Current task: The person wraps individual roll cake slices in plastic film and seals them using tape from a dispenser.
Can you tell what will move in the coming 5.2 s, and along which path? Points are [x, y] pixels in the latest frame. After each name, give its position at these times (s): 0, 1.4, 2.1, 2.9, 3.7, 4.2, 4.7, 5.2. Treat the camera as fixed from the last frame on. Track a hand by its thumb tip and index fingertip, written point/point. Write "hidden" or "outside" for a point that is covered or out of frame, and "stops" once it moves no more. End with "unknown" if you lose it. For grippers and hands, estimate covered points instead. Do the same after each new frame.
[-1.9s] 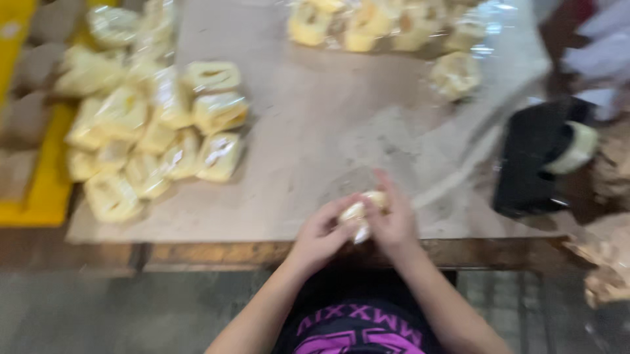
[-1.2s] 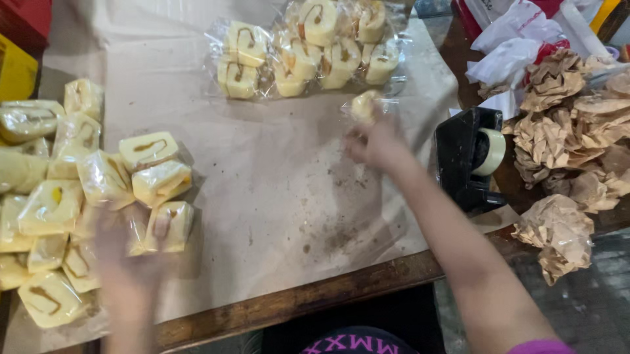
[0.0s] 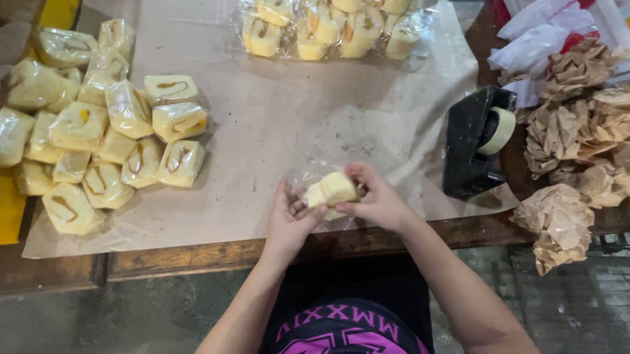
plastic-wrapped roll cake slice: [331, 193] [336, 196] [346, 190] [346, 191] [339, 192] [332, 187] [305, 193] [319, 181]
left hand: [321, 206]/[284, 179] [320, 196]/[329, 191] [335, 206]/[340, 188] [333, 209]/[339, 191] [332, 209]/[338, 183] [330, 190]/[327, 166] [315, 204]/[304, 176] [310, 201]/[295, 174]
right hand: [338, 209]/[344, 175] [345, 209]/[338, 198] [602, 271]/[601, 254] [505, 192]/[497, 202] [351, 197]/[352, 172] [334, 171]/[338, 148] [313, 206]/[302, 178] [339, 200]/[354, 166]

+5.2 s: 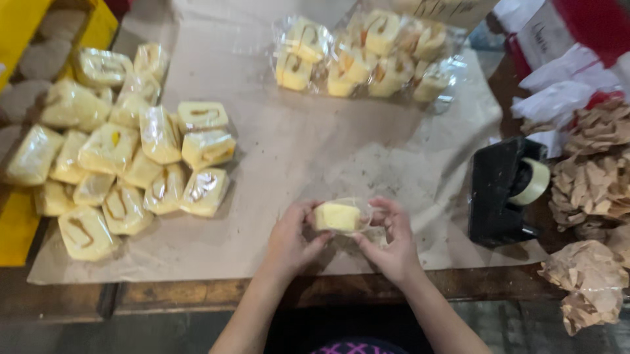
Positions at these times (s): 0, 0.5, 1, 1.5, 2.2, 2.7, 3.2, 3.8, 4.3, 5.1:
plastic-wrapped roll cake slice: [338, 216] [331, 220] [330, 217] [334, 226] [333, 217] [327, 216] [329, 221] [256, 200] [129, 153] [129, 153]
plastic-wrapped roll cake slice: [429, 39] [429, 39] [429, 39] [429, 39] [429, 39] [429, 39] [429, 39] [429, 39] [436, 37] [351, 237]
left hand: [328, 236]/[314, 208] [325, 238]/[326, 217] [328, 232]/[325, 218] [318, 220]/[318, 204] [322, 237]/[332, 218] [319, 236]/[325, 216] [319, 240]/[328, 221] [244, 217]/[230, 198] [158, 221]/[150, 201] [341, 251]/[341, 221]
right hand: [356, 237]/[373, 204] [358, 220]/[354, 213] [345, 234]/[345, 223] [338, 225]/[331, 214] [526, 201]/[525, 205] [504, 237]/[495, 247] [334, 226]/[332, 203] [367, 158]/[359, 151] [427, 63]/[435, 6] [354, 260]/[355, 213]

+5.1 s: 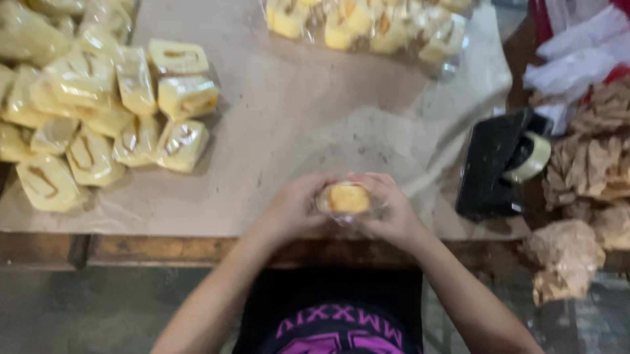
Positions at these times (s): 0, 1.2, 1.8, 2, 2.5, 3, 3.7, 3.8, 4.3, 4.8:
plastic-wrapped roll cake slice: [348, 198] [354, 199] [381, 197] [378, 195] [373, 197] [365, 196] [345, 199] [348, 201] [349, 211] [350, 202]
left hand: [335, 211]/[338, 179] [335, 196]/[341, 183] [345, 212]/[358, 196] [339, 208]/[356, 191] [340, 212]/[354, 195] [344, 212]/[359, 192] [340, 215]/[332, 186] [337, 218]/[324, 190] [330, 223]/[317, 202] [335, 218]/[330, 200]
right hand: [348, 221]/[354, 172] [359, 197]/[356, 187] [553, 185]/[544, 188] [539, 172]/[524, 181] [458, 215]/[447, 221] [362, 204]/[368, 179] [350, 206]/[352, 165] [347, 215]/[345, 180] [358, 203]/[362, 178] [370, 229]/[373, 205]

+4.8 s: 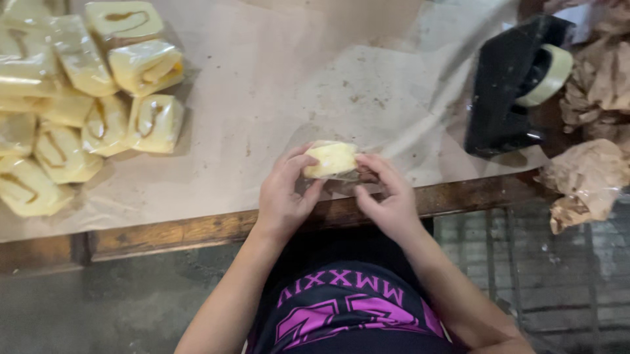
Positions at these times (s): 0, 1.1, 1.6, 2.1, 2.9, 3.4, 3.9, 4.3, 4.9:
plastic-wrapped roll cake slice: [331, 159] [327, 168] [327, 185] [317, 144] [314, 156] [315, 157] [125, 94] outside outside
plastic-wrapped roll cake slice: outside outside outside outside outside outside outside outside [316, 144]
left hand: [322, 179]/[313, 160] [321, 172]/[316, 143] [313, 168]/[325, 162] [303, 175]/[310, 150] [297, 183]/[316, 166] [302, 184]/[309, 160] [156, 137]/[130, 113] [85, 128]/[32, 109] [321, 163]/[301, 119]
right hand: [361, 186]/[361, 160] [341, 173]/[342, 166] [346, 190]/[337, 169] [527, 119]/[528, 120] [400, 183]/[393, 177] [319, 163]/[325, 131] [382, 52]/[387, 27] outside [329, 190]/[341, 101]

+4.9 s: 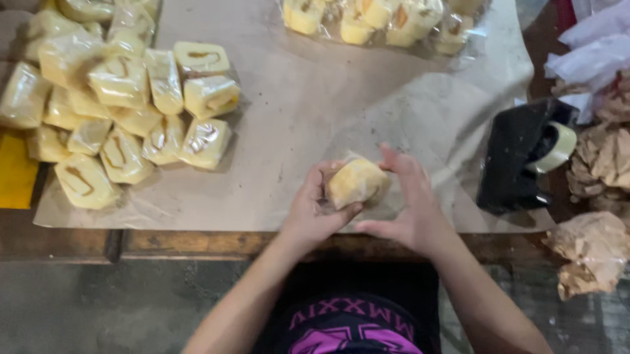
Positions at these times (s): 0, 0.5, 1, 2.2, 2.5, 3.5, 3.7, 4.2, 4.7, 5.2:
plastic-wrapped roll cake slice: [355, 184] [366, 197] [373, 205] [370, 201] [375, 201] [389, 230] [369, 214] [355, 191] [358, 201] [357, 213]
left hand: [362, 201]/[347, 160] [349, 216]/[341, 200] [361, 205]/[366, 193] [356, 218]/[373, 202] [356, 220]/[372, 203] [375, 241]/[375, 204] [372, 229]/[362, 191] [352, 213]/[341, 199] [349, 202]/[352, 183] [342, 200]/[352, 197]
right hand: [362, 226]/[386, 151] [373, 219]/[393, 196] [379, 206]/[383, 195] [542, 226]/[529, 228] [440, 230]/[432, 230] [380, 217]/[379, 178] [377, 234]/[364, 188] [379, 222]/[385, 194] [368, 203]/[372, 196] [369, 226]/[367, 205]

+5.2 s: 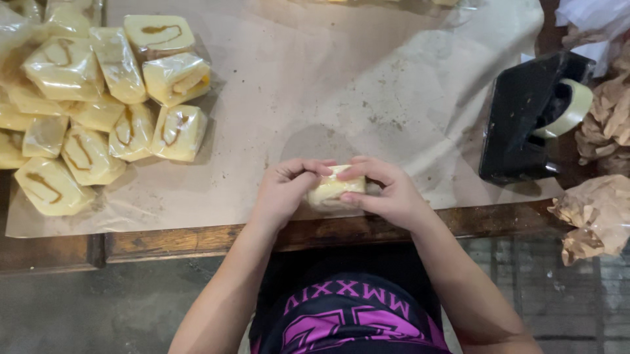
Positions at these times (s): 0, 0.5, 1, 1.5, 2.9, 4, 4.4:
plastic-wrapped roll cake slice: [337, 187] [334, 162] [335, 163] [341, 166] outside stops
plastic-wrapped roll cake slice: outside outside outside outside outside [370, 161] [367, 162]
left hand: [317, 176]/[328, 171] [331, 185]/[334, 168] [331, 188]/[336, 174] [329, 191]/[337, 180] outside [366, 184]/[344, 130] [361, 182]/[340, 162]
right hand: [348, 201]/[344, 179] [560, 141]/[557, 144] [543, 171]/[533, 175] [359, 184]/[350, 173] [383, 205]/[378, 199] [374, 182]/[372, 147] [377, 187]/[392, 163]

